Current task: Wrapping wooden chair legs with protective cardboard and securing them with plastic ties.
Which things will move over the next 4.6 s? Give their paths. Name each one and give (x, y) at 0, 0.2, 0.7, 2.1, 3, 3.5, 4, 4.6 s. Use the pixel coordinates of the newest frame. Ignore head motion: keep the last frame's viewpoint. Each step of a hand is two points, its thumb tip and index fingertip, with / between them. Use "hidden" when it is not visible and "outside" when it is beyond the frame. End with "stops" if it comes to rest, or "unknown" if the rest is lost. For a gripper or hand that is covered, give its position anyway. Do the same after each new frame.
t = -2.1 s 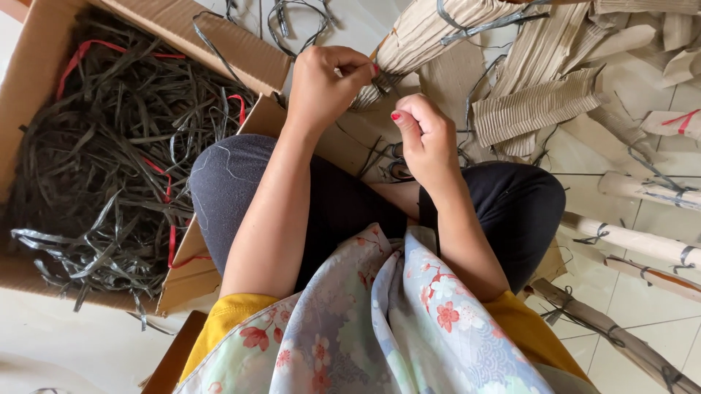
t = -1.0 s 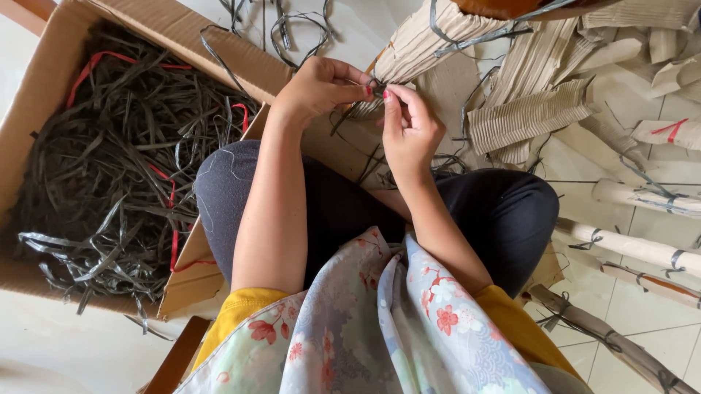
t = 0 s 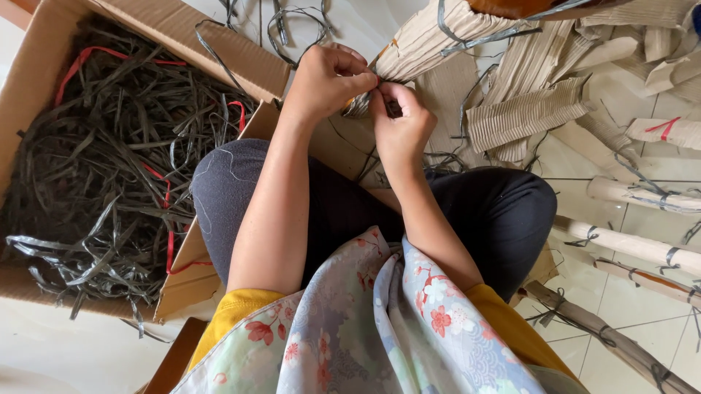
dark plastic tie: (380, 82) (379, 81) (376, 79) (388, 82) (386, 61) stops
left hand: (370, 81)/(368, 77) (367, 82)/(362, 81) (368, 90)/(361, 90) (366, 88)/(374, 79) (344, 87)/(350, 44) (342, 75)/(350, 35) (352, 67)/(361, 21) (357, 64)/(364, 17)
right hand: (376, 94)/(380, 87) (381, 91)/(386, 84) (389, 89)/(387, 84) (389, 93)/(403, 91) (370, 104)/(390, 86) (342, 84)/(353, 62) (357, 79)/(360, 66) (356, 81)/(374, 45)

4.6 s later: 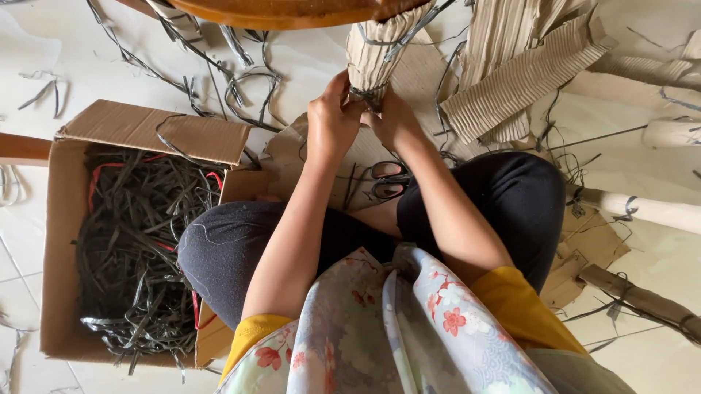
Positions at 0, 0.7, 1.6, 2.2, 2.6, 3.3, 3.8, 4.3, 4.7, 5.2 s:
dark plastic tie: hidden (418, 122) (423, 78) (372, 89) (372, 91) (379, 126) (386, 129) (389, 126) (395, 125) (403, 129)
left hand: (358, 109)/(349, 73) (403, 165)/(413, 153) (360, 150)/(346, 142) (357, 100)/(367, 60) (368, 97)/(368, 91) (382, 134)/(377, 133) (392, 128)/(387, 133) (394, 135)/(388, 127) (390, 124)/(385, 131) (390, 126)/(387, 131)
right hand: (367, 121)/(372, 86) (427, 129)/(433, 125) (439, 84)/(430, 75) (424, 86)/(419, 87) (420, 96)/(418, 105) (408, 136)/(403, 137) (385, 157)/(386, 155) (393, 133)/(398, 127) (398, 132)/(399, 132) (401, 130)/(429, 100)

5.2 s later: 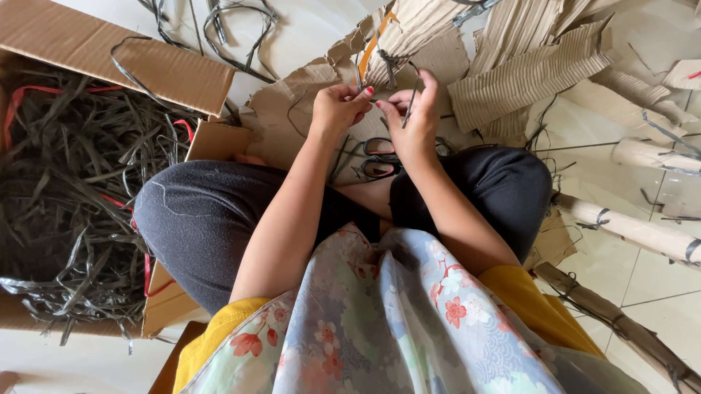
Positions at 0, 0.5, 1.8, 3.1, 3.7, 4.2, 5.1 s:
dark plastic tie: (383, 100) (374, 105) (374, 103) (361, 86) (367, 82) (369, 84) (361, 89)
left hand: (369, 93)/(365, 98) (373, 93)/(368, 95) (373, 86)/(367, 88) (334, 70)/(342, 77) (344, 60)/(349, 79) (359, 86)/(356, 77) (360, 86)/(357, 85)
right hand: (381, 101)/(418, 72) (367, 124)/(363, 129) (370, 113)/(377, 114) (376, 112)/(370, 112) (393, 99)/(388, 97) (392, 112)/(386, 106) (371, 92)/(375, 88)

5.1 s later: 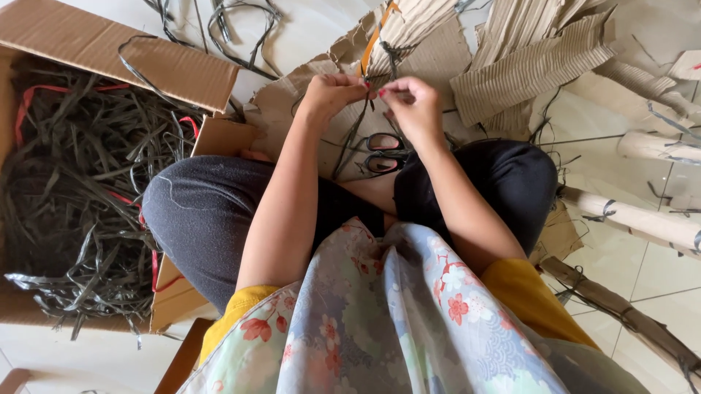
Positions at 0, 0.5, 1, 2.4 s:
dark plastic tie: (369, 90) (370, 94) (366, 91) (365, 74)
left hand: (369, 86)/(365, 85) (367, 92)/(361, 91) (361, 94)/(354, 97) (338, 67)/(341, 63)
right hand: (380, 93)/(383, 89) (367, 104)/(375, 99) (370, 95)/(372, 89) (389, 86)/(395, 79)

